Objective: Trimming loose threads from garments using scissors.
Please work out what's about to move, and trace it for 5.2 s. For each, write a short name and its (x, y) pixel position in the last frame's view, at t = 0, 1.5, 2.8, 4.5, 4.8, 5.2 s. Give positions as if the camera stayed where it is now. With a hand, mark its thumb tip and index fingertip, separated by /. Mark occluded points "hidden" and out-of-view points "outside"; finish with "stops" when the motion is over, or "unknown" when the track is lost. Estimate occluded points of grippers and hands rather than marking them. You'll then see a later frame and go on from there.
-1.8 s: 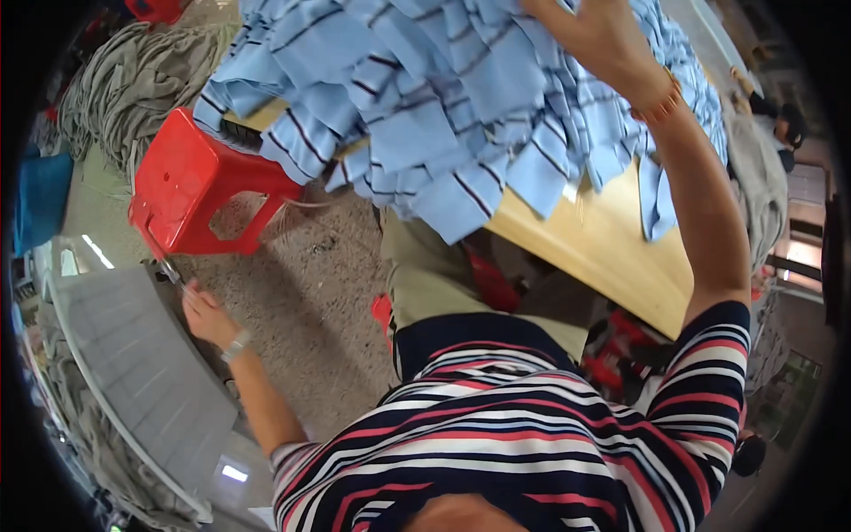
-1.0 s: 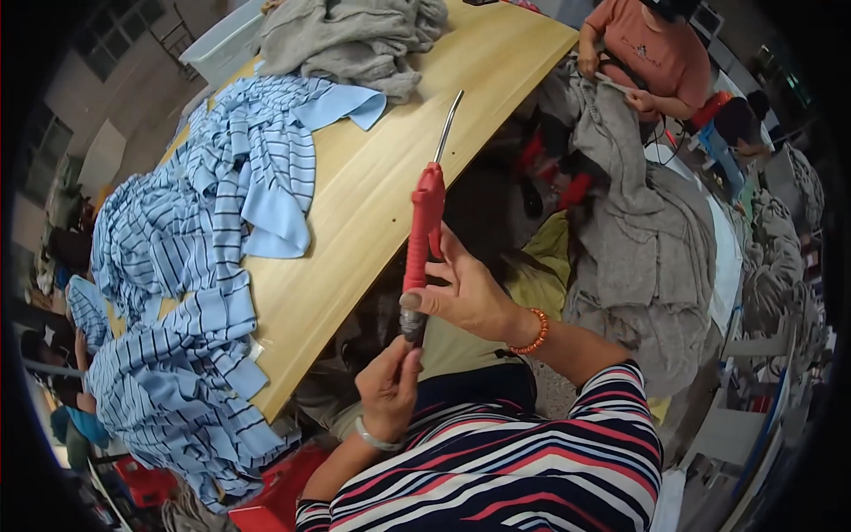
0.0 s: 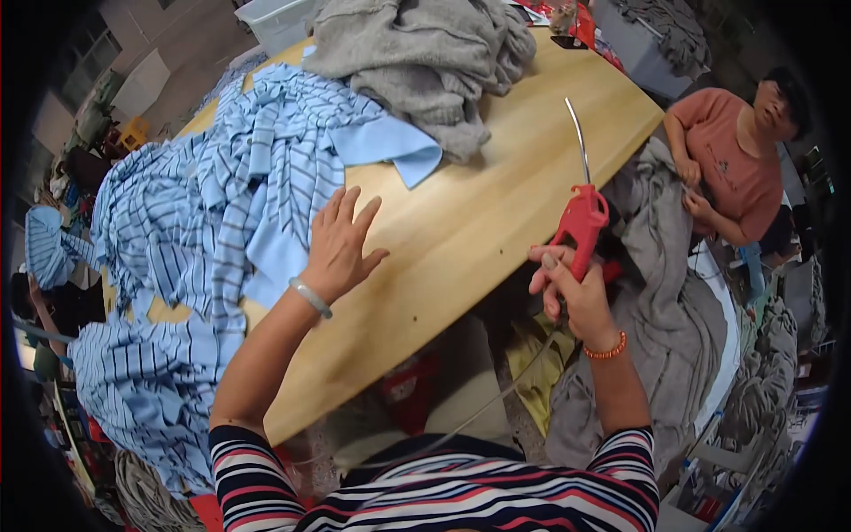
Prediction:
red air blow gun: (581, 229) (491, 60) (492, 33) outside outside (573, 6)
blue striped shirts: (259, 173) (220, 163) (225, 83) stops
pile of gray sweaters: (425, 60) (425, 60) (434, 71) (461, 98) stops
gray knit cardigan: hidden hidden (416, 34) outside outside outside
left hand: (378, 250)/(376, 199) (222, 190)/(211, 152) (356, 121)/(335, 116) outside outside outside
right hand: (549, 257)/(534, 256) (479, 74)/(474, 83) (489, 36)/(487, 44) outside outside (580, 8)/(574, 6)

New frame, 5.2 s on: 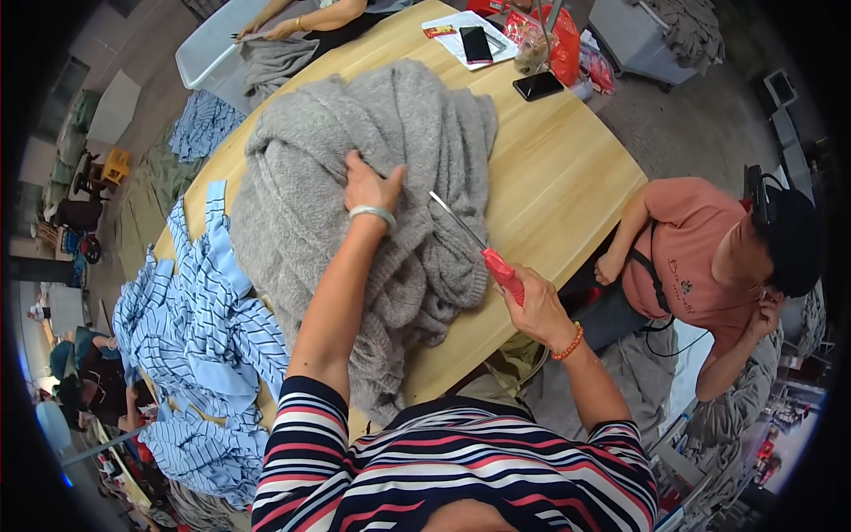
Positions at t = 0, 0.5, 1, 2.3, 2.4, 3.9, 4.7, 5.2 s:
red air blow gun: (501, 271) (474, 261) (464, 269) (335, 282) (325, 278) (334, 353) (346, 101) (449, 216)
gray knit cardigan: (332, 180) (324, 180) (331, 186) (317, 242) (315, 241) (319, 272) (322, 229) (336, 226)
left hand: (402, 169)/(354, 151) (362, 166)/(363, 161) (369, 176)/(373, 174) (292, 272)/(309, 273) (289, 267)/(307, 266) (328, 362)/(320, 343) (248, 351)/(258, 332) (375, 235)/(363, 204)
right hand: (504, 288)/(504, 269) (489, 275)/(489, 253) (474, 285)/(476, 263) (333, 331)/(323, 277) (329, 318)/(320, 269) (348, 375)/(341, 354) (341, 140)/(366, 148) (455, 226)/(448, 200)

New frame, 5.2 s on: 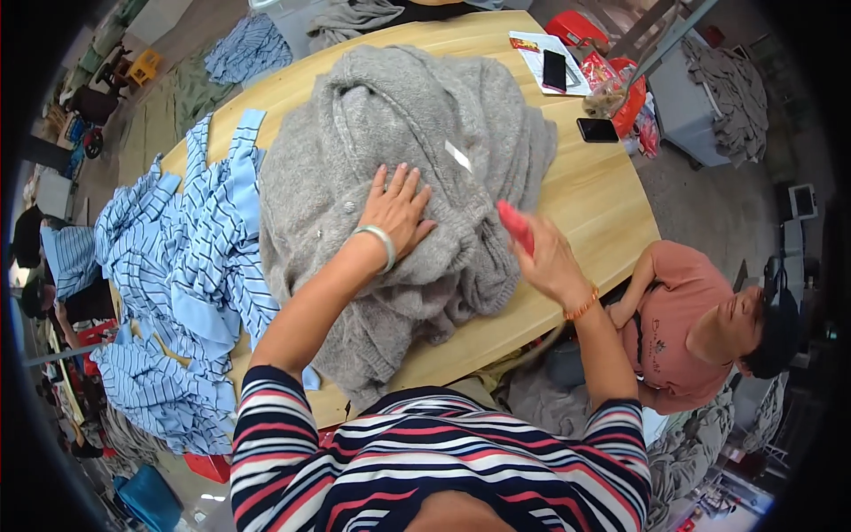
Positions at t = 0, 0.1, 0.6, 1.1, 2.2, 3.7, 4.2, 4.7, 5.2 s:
red air blow gun: (516, 226) (518, 261) (500, 272) (448, 299) (426, 325) (568, 273) (543, 233) (506, 290) (472, 292)
gray knit cardigan: (379, 193) (374, 188) (359, 203) (364, 200) (390, 214) (615, 261) stops
gray knit cardigan: hidden hidden hidden hidden hidden (422, 109) (415, 158) (393, 240) (386, 248)
left hand: (431, 217)/(430, 182) (432, 219)/(428, 184) (411, 219)/(406, 189) (336, 229)/(324, 209) (395, 300)/(395, 280) (384, 182)/(375, 140) (347, 272)/(375, 244) (386, 310)/(410, 266) (343, 316)/(360, 296)
right hand: (518, 237)/(520, 211) (521, 268)/(523, 246) (500, 293)/(503, 272) (454, 318)/(449, 294) (457, 339)/(450, 313) (556, 281)/(557, 259) (538, 247)/(541, 208) (486, 307)/(498, 272) (471, 302)/(470, 278)

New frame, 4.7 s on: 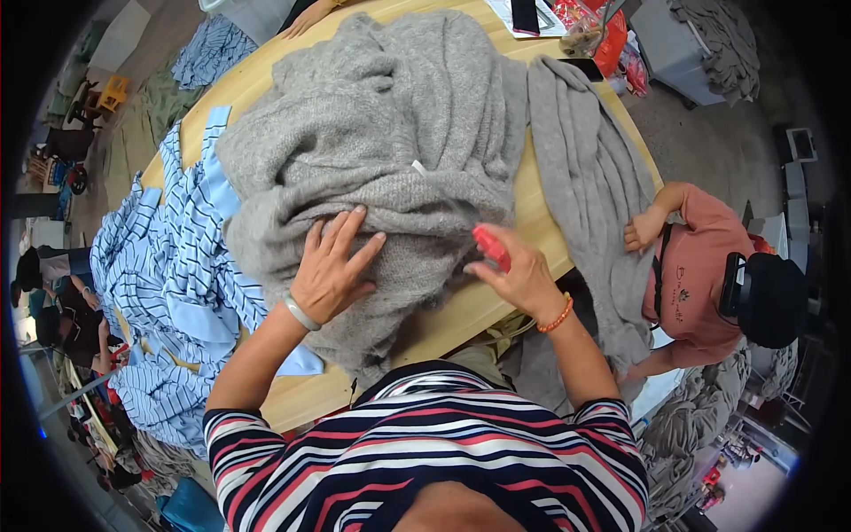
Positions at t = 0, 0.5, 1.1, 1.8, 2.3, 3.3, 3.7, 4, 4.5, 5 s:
red air blow gun: (491, 247) (457, 254) (476, 219) (517, 245) (432, 243) (502, 222) (504, 204) (500, 231) (423, 287) (401, 287)
gray knit cardigan: (359, 213) (359, 222) (331, 242) (344, 222) (330, 222) (343, 217) (348, 224) (338, 243) (317, 245) (328, 240)
left hand: (368, 286)/(382, 237) (329, 299)/(342, 276) (242, 255)/(241, 271) (406, 230)/(410, 188) (400, 229)/(397, 183) (391, 309)/(395, 273) (358, 123)/(379, 94) (366, 286)/(374, 262) (364, 280)/(360, 260) (291, 213)/(297, 205)
right hand: (472, 268)/(479, 230) (458, 264)/(452, 240) (467, 244)/(451, 207) (513, 261)/(513, 234) (434, 264)/(445, 240) (492, 237)/(496, 213) (499, 217)/(496, 191) (494, 247)/(490, 221) (435, 303)/(427, 280) (403, 301)/(393, 274)

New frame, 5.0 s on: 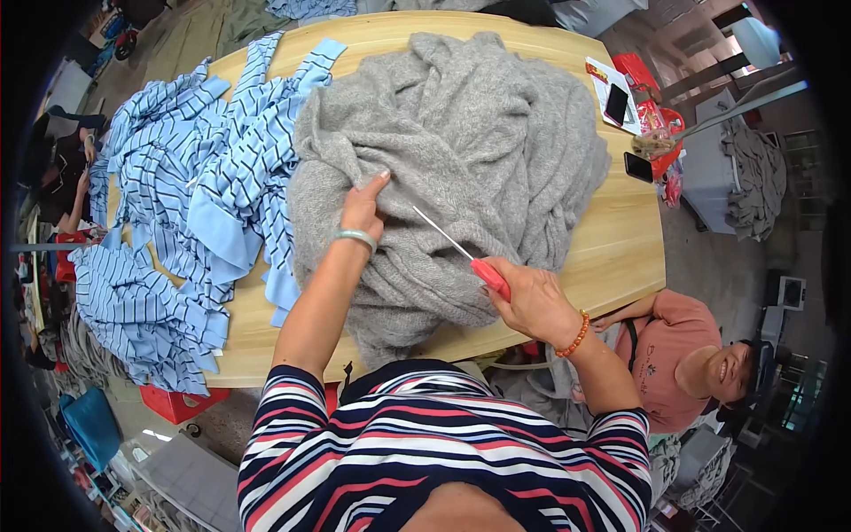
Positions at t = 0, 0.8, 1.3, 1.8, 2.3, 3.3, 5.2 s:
red air blow gun: (491, 278) (498, 304) (505, 315) (518, 361) (538, 320) (570, 241) (578, 257)
gray knit cardigan: (399, 213) (401, 205) (398, 218) (414, 232) (579, 266) (680, 222) hidden
gray knit cardigan: hidden hidden hidden hidden hidden (481, 161) (470, 124)
left hand: (386, 171)/(388, 167) (405, 200)/(417, 191) (413, 241)/(416, 227) (401, 287)/(421, 258) (616, 460)/(630, 447) (475, 254)/(473, 245) (372, 134)/(370, 104)
right hand: (488, 291)/(486, 265) (503, 315)/(504, 293) (505, 330)/(505, 305) (510, 376)/(507, 350) (666, 325)/(680, 307) (562, 253)/(569, 226) (575, 266)/(577, 240)

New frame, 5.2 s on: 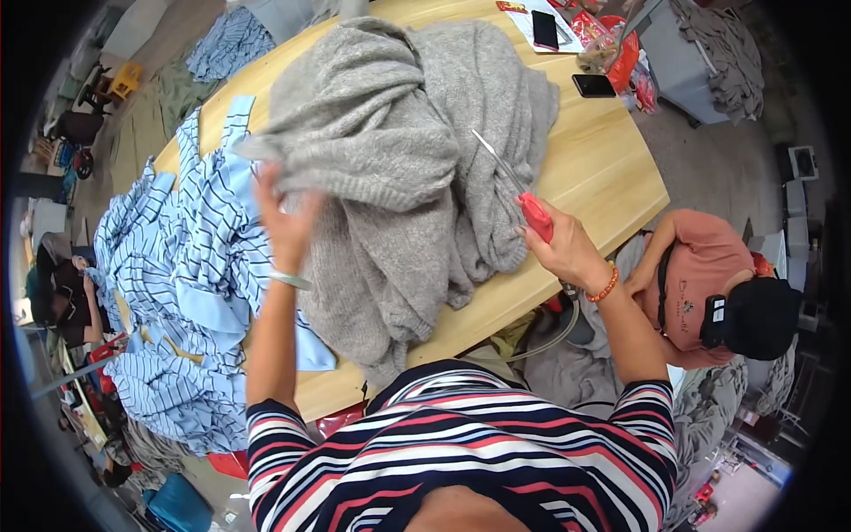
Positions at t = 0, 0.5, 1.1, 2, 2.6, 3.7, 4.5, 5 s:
red air blow gun: (536, 217) (553, 219) (506, 233) (480, 244) (443, 271) (446, 325) hidden hidden
gray knit cardigan: (366, 126) (328, 117) (364, 113) (333, 133) (344, 148) (334, 142) (441, 224) (650, 212)
left hand: (275, 184)/(263, 157) (262, 171)/(287, 145) (374, 201)/(364, 168) (360, 184)/(334, 144) (328, 179)/(337, 163) (349, 230)/(348, 217) (509, 440)/(537, 427) (604, 298)/(636, 273)
right hand: (534, 228)/(529, 199) (541, 234)/(540, 204) (491, 247)/(493, 217) (474, 261)/(472, 228) (451, 284)/(446, 263) (462, 316)/(453, 295) (455, 278)/(445, 238) (673, 200)/(699, 168)

